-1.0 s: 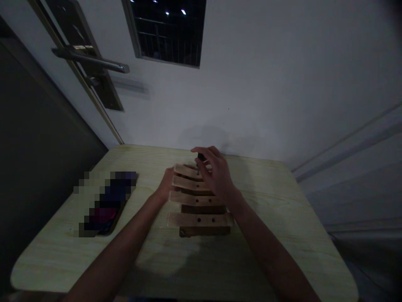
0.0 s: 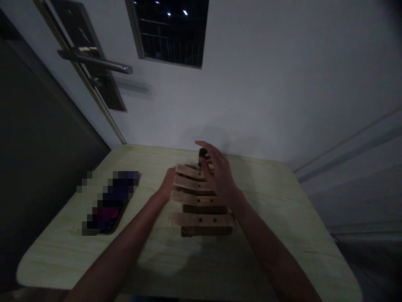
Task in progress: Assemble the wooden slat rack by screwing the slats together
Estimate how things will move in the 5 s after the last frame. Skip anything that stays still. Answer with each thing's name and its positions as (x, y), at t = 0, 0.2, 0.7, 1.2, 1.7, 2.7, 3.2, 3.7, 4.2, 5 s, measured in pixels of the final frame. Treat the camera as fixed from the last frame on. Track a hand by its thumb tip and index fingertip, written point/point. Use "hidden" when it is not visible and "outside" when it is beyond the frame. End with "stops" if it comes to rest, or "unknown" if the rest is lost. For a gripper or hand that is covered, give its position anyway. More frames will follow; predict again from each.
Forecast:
right hand: (202, 159)/(194, 146) (200, 160)/(193, 151) (198, 161)/(192, 150) (197, 161)/(191, 153) (195, 163)/(191, 158) (202, 163)/(193, 148) (205, 163)/(193, 149) (199, 160)/(195, 151) (202, 159)/(194, 153) (205, 159)/(194, 148)

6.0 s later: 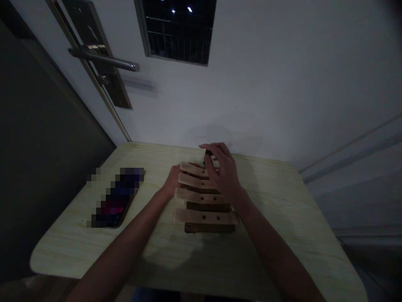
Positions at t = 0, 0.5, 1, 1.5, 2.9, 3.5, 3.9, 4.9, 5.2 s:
left hand: (195, 174)/(199, 172) (196, 175)/(201, 170) (194, 174)/(199, 165) (197, 154)/(200, 155) (199, 168)/(201, 169) (191, 153)/(195, 159) (190, 166)/(188, 164) (193, 161)/(185, 164) (194, 162)/(185, 164)
right hand: (207, 157)/(199, 149) (208, 158)/(200, 146) (208, 157)/(200, 146) (208, 159)/(198, 149) (213, 154)/(209, 141) (212, 155)/(203, 145) (205, 157)/(203, 150) (209, 157)/(198, 144) (207, 157)/(199, 149)

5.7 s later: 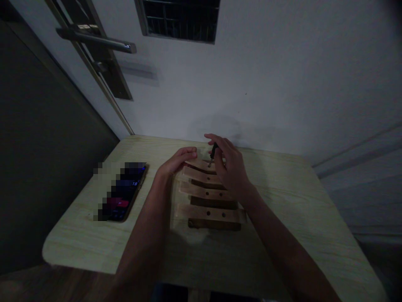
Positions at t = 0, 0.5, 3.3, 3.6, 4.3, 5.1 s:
right hand: (218, 152)/(204, 137) (216, 150)/(207, 139) (213, 152)/(206, 141) (215, 151)/(204, 136) (210, 152)/(205, 146) (215, 148)/(202, 139)

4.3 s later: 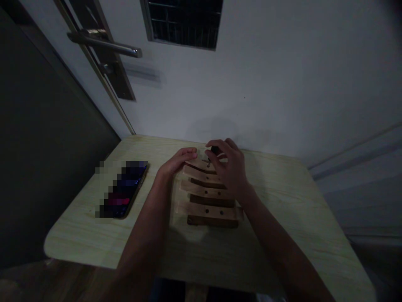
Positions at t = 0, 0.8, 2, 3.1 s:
left hand: (200, 156)/(191, 158) (200, 155)/(191, 158) (197, 143)/(194, 156) (198, 145)/(195, 157)
right hand: (209, 152)/(205, 147) (215, 149)/(202, 140) (215, 149)/(206, 137) (212, 151)/(205, 141)

